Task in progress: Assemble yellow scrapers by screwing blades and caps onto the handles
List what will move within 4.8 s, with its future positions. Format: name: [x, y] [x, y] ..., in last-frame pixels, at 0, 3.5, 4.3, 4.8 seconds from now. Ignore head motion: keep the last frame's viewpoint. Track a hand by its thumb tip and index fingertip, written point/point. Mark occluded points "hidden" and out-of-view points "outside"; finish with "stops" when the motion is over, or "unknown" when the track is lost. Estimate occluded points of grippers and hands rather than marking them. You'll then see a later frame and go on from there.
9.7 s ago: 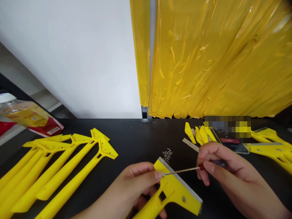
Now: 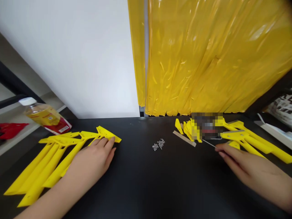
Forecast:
small screwdriver with dark red handle: [214, 147] [193, 158] [192, 160] [191, 169]
yellow scraper handle: [99, 139] [143, 145] [143, 147] [142, 150]
metal scraper blade: [184, 139] [186, 155] [184, 160] [183, 168]
left hand: [113, 148]/[117, 142] [147, 148]/[139, 132] [147, 148]/[141, 132] [148, 150]/[142, 133]
right hand: [222, 159]/[215, 151] [192, 155]/[187, 153] [192, 162]/[184, 157] [190, 168]/[186, 165]

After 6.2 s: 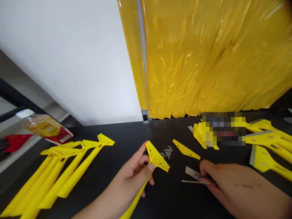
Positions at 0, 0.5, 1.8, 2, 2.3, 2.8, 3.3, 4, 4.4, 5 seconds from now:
small screwdriver with dark red handle: [208, 183] [206, 177] [201, 167] [199, 172] [198, 177] [199, 184] [199, 165] [200, 150] [200, 154] hidden
yellow scraper handle: [147, 170] [148, 170] [175, 208] [174, 201] [174, 200] [176, 210] [166, 204] [169, 205] [168, 204] [166, 204]
metal scraper blade: [198, 176] [196, 173] [193, 181] [190, 180] [189, 184] [190, 193] [176, 182] [179, 184] stops
yellow scraper cap: [185, 150] [185, 150] [185, 150] [185, 150] [185, 150] [185, 150] [185, 150] [193, 154] [193, 155] [201, 167]
left hand: [154, 162]/[146, 140] [155, 162]/[149, 141] [189, 199]/[187, 195] [187, 192]/[190, 186] [187, 188]/[187, 186] [191, 198]/[191, 198] [180, 184]/[178, 190] [183, 183]/[180, 188] [184, 184]/[182, 189] [180, 182]/[179, 187]
right hand: [206, 178]/[205, 177] [205, 176]/[205, 177] [185, 175]/[197, 183] [183, 175]/[195, 185] [182, 180]/[195, 188] [182, 189]/[197, 195] [199, 149]/[196, 155] [197, 160]/[202, 159] [197, 160]/[197, 156] [191, 169]/[203, 175]

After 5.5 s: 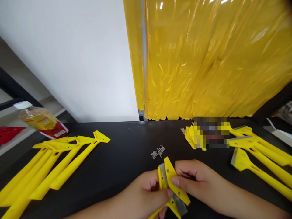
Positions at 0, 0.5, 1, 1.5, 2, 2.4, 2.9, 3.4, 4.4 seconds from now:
small screwdriver with dark red handle: hidden [183, 182] [187, 177] [187, 178] [187, 178] [191, 168] [177, 154] [172, 156] hidden
yellow scraper handle: [161, 205] [159, 198] [154, 194] [152, 191] [152, 192] [146, 179] [134, 173] [137, 160] [134, 163]
metal scraper blade: [173, 192] [173, 179] [165, 166] [164, 166] [163, 164] [164, 163] [149, 146] [156, 149] [139, 141]
yellow scraper cap: [176, 182] [170, 188] [164, 176] [160, 171] [161, 171] [159, 167] [145, 154] [152, 156] [138, 146]
left hand: [179, 192]/[179, 196] [177, 201]/[176, 192] [166, 183]/[164, 185] [165, 176]/[161, 179] [166, 176]/[162, 178] [163, 179]/[162, 181] [148, 161]/[149, 163] [145, 164]/[150, 153] [145, 147]/[150, 163]
right hand: [170, 179]/[178, 191] [165, 190]/[169, 197] [171, 180]/[181, 192] [171, 185]/[180, 192] [170, 183]/[182, 190] [172, 169]/[173, 175] [158, 154]/[163, 170] [153, 163]/[165, 170] [170, 141]/[162, 140]

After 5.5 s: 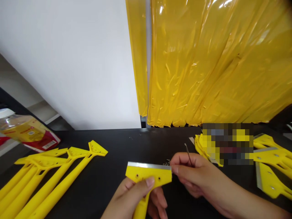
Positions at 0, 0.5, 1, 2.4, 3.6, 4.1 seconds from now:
small screwdriver with dark red handle: [190, 159] [189, 162] [186, 165] [179, 152] [193, 151] [189, 158]
yellow scraper handle: [144, 198] [146, 202] [147, 207] [143, 199] stops
yellow scraper cap: [149, 175] [151, 177] [153, 180] [148, 175] stops
right hand: [169, 165]/[174, 172] [172, 167]/[184, 185] [170, 174]/[177, 188] [178, 153]/[179, 154] [187, 142]/[191, 158] [182, 149]/[188, 164]

